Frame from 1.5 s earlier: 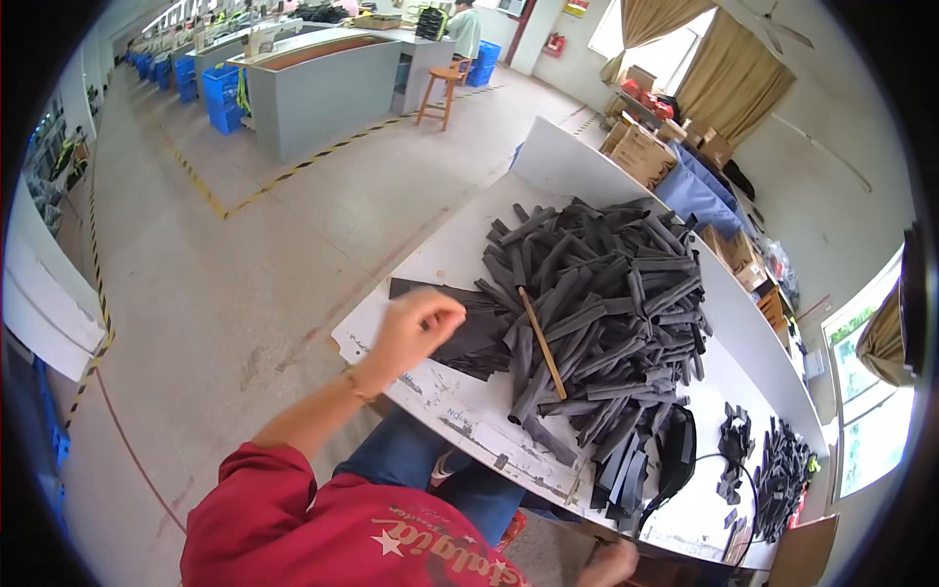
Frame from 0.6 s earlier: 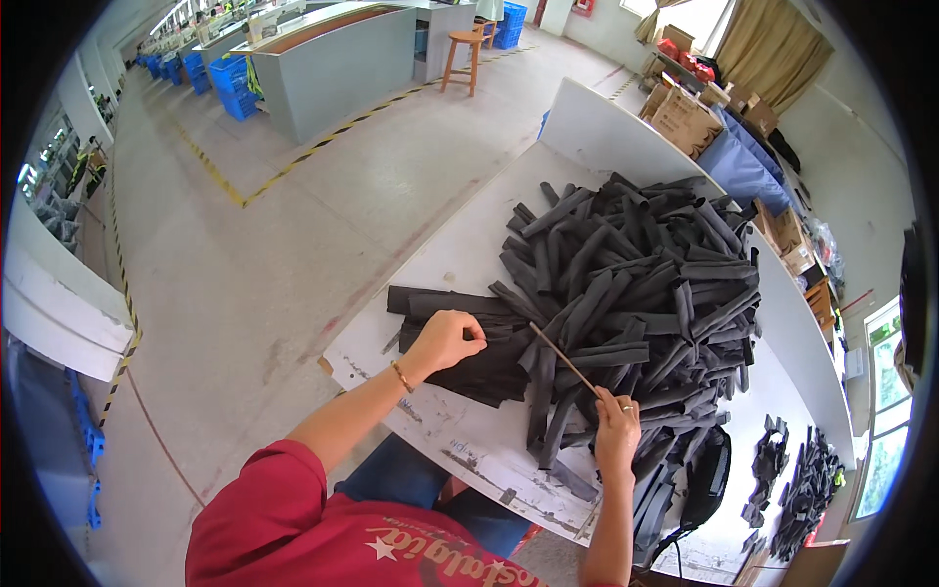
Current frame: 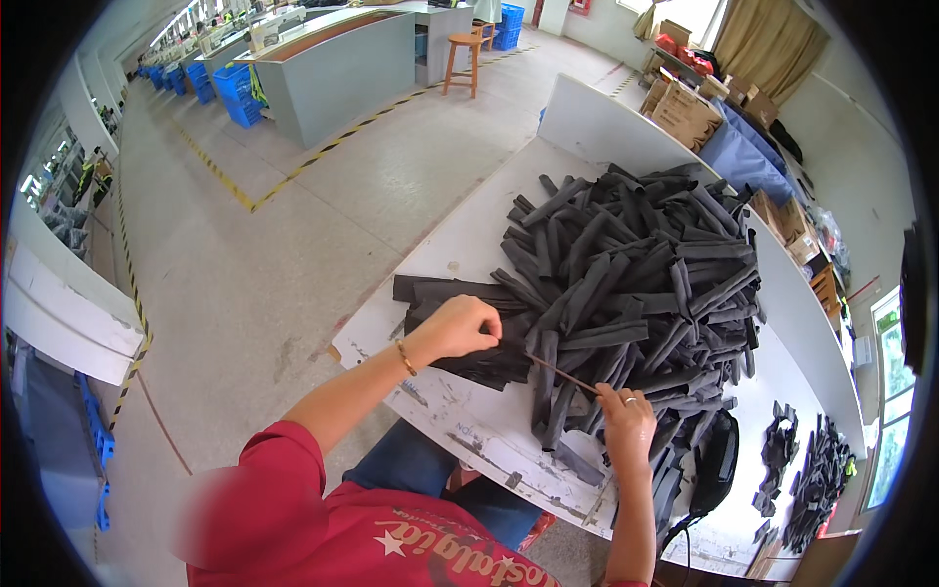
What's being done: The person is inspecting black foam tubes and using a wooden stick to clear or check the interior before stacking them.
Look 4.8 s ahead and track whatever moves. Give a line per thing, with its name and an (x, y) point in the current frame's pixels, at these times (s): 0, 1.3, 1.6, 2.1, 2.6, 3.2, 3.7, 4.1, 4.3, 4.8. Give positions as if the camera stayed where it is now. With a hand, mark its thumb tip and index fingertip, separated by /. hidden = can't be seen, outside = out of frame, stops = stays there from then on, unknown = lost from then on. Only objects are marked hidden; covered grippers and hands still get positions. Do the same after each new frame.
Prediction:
wooden stick: (565, 376) (504, 383) (489, 409) (490, 445) (583, 426) (604, 382) (551, 376) (689, 385) (756, 396) (640, 360)
black foam tube: (477, 343) (507, 374) (498, 385) (474, 357) (506, 378) (539, 415) (532, 426) (575, 426) (621, 429) (555, 418)
left hand: (495, 340)/(492, 334) (512, 368)/(521, 371) (512, 347)/(517, 355) (438, 304)/(450, 307) (514, 363)/(511, 363) (544, 426)/(547, 403) (537, 442)/(551, 414) (546, 450)/(542, 463) (524, 488)/(516, 495) (566, 397)/(565, 394)
right hand: (605, 401)/(607, 387) (501, 435)/(505, 427) (486, 445)/(481, 454) (499, 500)/(495, 500) (550, 465)/(555, 467) (567, 427)/(571, 424) (543, 422)/(550, 421) (618, 406)/(613, 413) (695, 394)/(682, 393) (582, 395)/(581, 400)

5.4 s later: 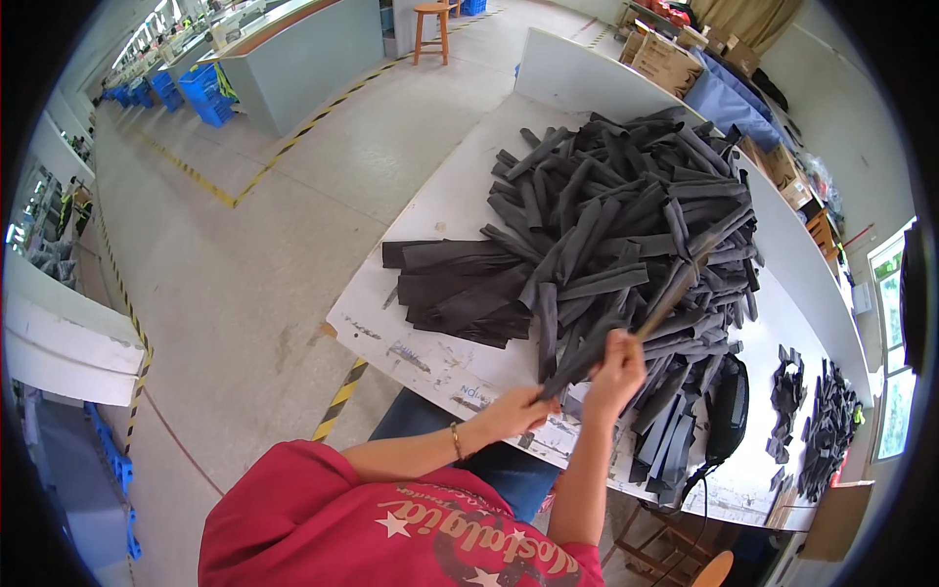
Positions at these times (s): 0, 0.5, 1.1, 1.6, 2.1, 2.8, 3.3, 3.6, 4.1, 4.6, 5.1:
wooden stick: (675, 291) (610, 322) (578, 339) (562, 343) (558, 341) (562, 368) (561, 366) (548, 381) (496, 330) (492, 386) (486, 425)
black foam tube: hidden hidden (474, 302) (462, 303) (468, 325) (468, 329) (469, 330) (513, 359) (489, 329) (491, 363) (457, 337)
left hand: (552, 405)/(547, 418) (517, 298)/(513, 286) (478, 299)/(474, 295) (456, 301)/(447, 293) (482, 304)/(488, 305) (487, 317)/(485, 314) (489, 321)/(489, 317) (516, 363)/(518, 358) (501, 328)/(514, 328) (498, 313)/(508, 323) (431, 259)/(455, 273)
right hand: (622, 332)/(611, 337) (622, 378)/(623, 373) (622, 390)/(623, 380) (620, 390)/(621, 378) (600, 388)/(601, 379) (609, 410)/(611, 400) (614, 408)/(614, 396) (575, 402)/(573, 390) (508, 387)/(501, 384) (489, 428)/(480, 436) (506, 481)/(501, 489)

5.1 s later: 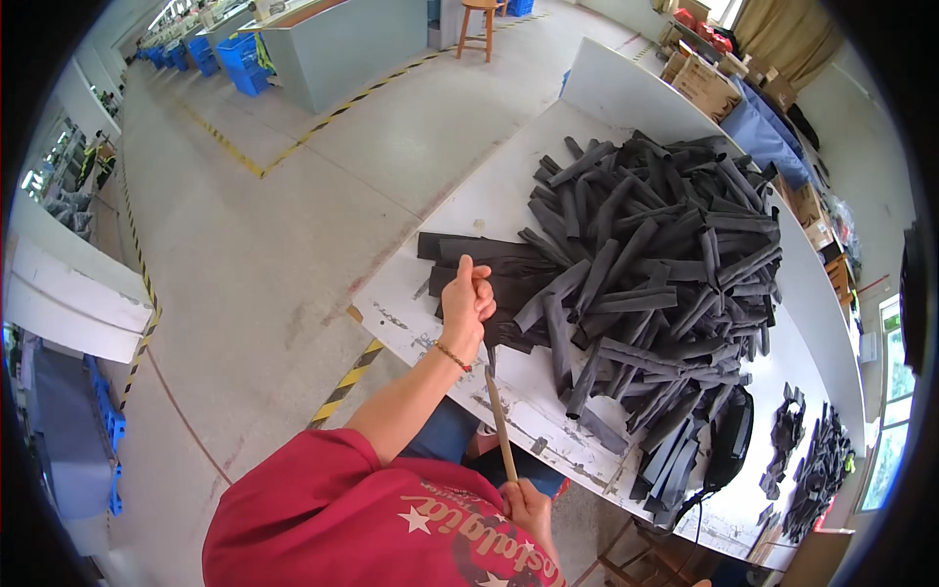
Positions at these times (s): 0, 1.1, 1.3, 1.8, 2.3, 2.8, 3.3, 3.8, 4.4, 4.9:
wooden stick: (500, 426) (740, 324) (690, 309) (761, 329) (591, 339) (576, 343) (573, 350) (562, 368) (511, 333) (529, 339)
black foam tube: (486, 335) (627, 355) (596, 369) (649, 366) hidden hidden hidden hidden hidden hidden
black foam tube: hidden hidden hidden hidden (496, 297) (486, 305) (492, 312) (505, 334) (510, 333) (527, 339)
left hand: (468, 254)/(491, 271) (532, 462)/(516, 475) (575, 361)/(574, 361) (556, 332)/(553, 337) (514, 288)/(513, 281) (509, 292)/(508, 284) (502, 309)/(503, 286) (518, 335)/(533, 319) (514, 322)/(525, 324) (529, 340)/(536, 344)
right hand: (514, 484)/(507, 491) (682, 333)/(670, 342) (633, 342)/(620, 362) (703, 342)/(690, 351) (627, 392)/(628, 382) (616, 393)/(616, 382) (618, 399)/(619, 388) (603, 400)/(602, 389) (517, 396)/(519, 385) (522, 402)/(523, 393)

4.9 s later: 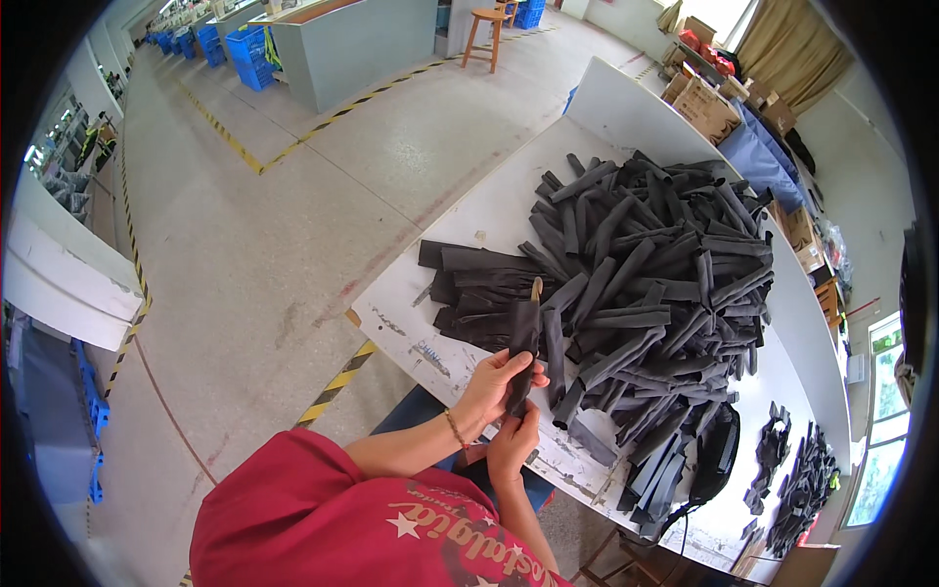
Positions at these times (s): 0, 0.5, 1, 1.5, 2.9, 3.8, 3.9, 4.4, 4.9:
wooden stick: (524, 352) (504, 407) (514, 415) (513, 460) hidden (618, 323) (513, 330) (606, 326) (596, 338)
black foam tube: (522, 352) (511, 371) (519, 366) (496, 355) (605, 404) hidden hidden hidden hidden
stack of flat black tubes: (481, 293) (481, 293) (481, 293) (481, 293) (481, 293) (481, 293) (481, 293) (494, 306) (491, 333)
left hand: (525, 353)/(532, 357) (525, 338)/(527, 345) (507, 315)/(531, 326) (479, 271)/(485, 293) (513, 461)/(501, 472) (507, 311)/(509, 305) (509, 322)/(513, 312) (497, 356)/(503, 338) (506, 329)/(514, 300)
right hand: (515, 413)/(516, 404) (497, 442)/(493, 438) (510, 462)/(502, 463) (511, 506)/(509, 511) (646, 381)/(638, 383) (593, 379)/(618, 366) (539, 374)/(567, 349) (608, 366)/(621, 351) (597, 384)/(605, 374)

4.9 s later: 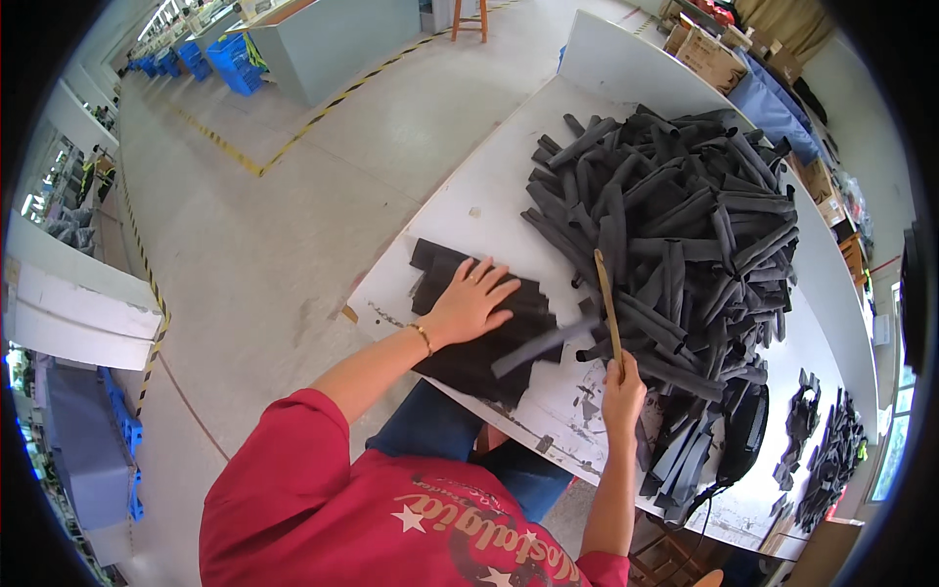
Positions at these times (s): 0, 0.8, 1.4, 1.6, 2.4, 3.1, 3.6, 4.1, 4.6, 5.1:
wooden stick: (609, 311) (615, 338) (572, 346) (564, 353) (524, 388) (542, 314) (528, 334) (538, 324) (516, 407) (509, 401)
black foam tube: hidden (510, 308) (512, 310) (508, 267) (523, 310) (536, 321) (521, 341) (531, 341) (514, 372) (504, 348)
stack of flat black tubes: (481, 323) (446, 342) stops
left hand: (509, 310)/(516, 278) (528, 303)/(526, 298) (536, 308)/(534, 302) (559, 338)/(562, 321) (535, 315)/(548, 316) (532, 319)/(551, 313) (526, 293)/(542, 296) (537, 306)/(553, 312) (529, 290)/(544, 304) (507, 295)/(517, 325)
right hand: (613, 362)/(622, 351) (627, 389)/(634, 380) (607, 388)/(607, 370) (564, 379)/(564, 363) (519, 393)/(511, 399) (535, 385)/(545, 371) (517, 404)/(524, 389) (522, 397)/(519, 414) (511, 448)/(503, 453) (511, 451)/(505, 456)

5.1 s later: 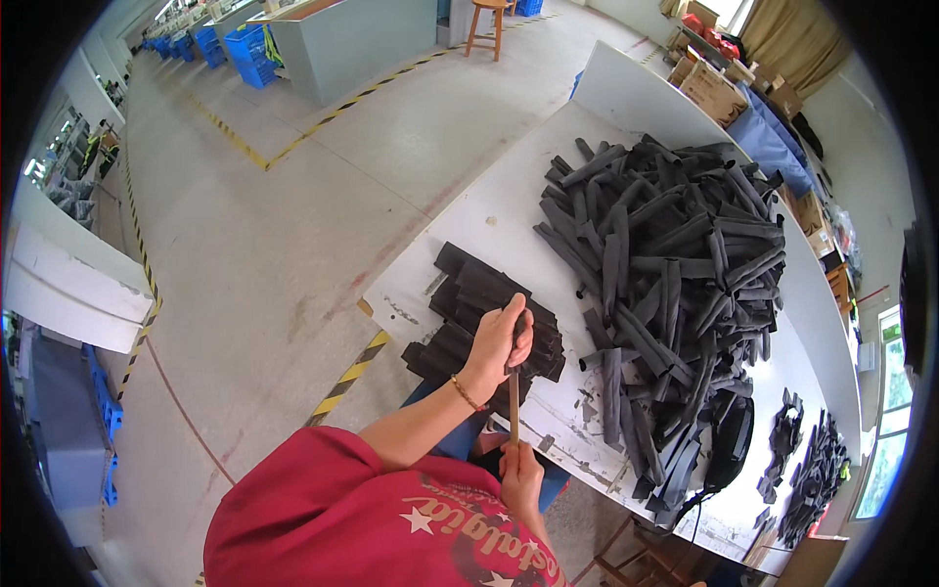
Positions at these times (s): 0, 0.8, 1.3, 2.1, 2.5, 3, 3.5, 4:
wooden stick: (514, 399) (524, 423) (624, 358) (715, 301) (643, 297) (718, 251) (599, 349) (586, 361)
black foam tube: (516, 345) (535, 346) (567, 376) (615, 369) (561, 376) hidden hidden hidden
left hand: (522, 295)/(529, 324) (538, 313)/(542, 341) (533, 296)/(535, 316) (542, 427)/(529, 441) (570, 311)/(577, 326) (543, 300)/(543, 296) (541, 297)/(539, 297) (558, 304)/(558, 303)
right hand: (514, 447)/(508, 452) (525, 481)/(517, 488) (570, 403)/(573, 399) (649, 337)/(647, 328) (579, 363)/(603, 347) (689, 311)/(697, 305) (620, 406)/(617, 399) (611, 412)/(608, 404)

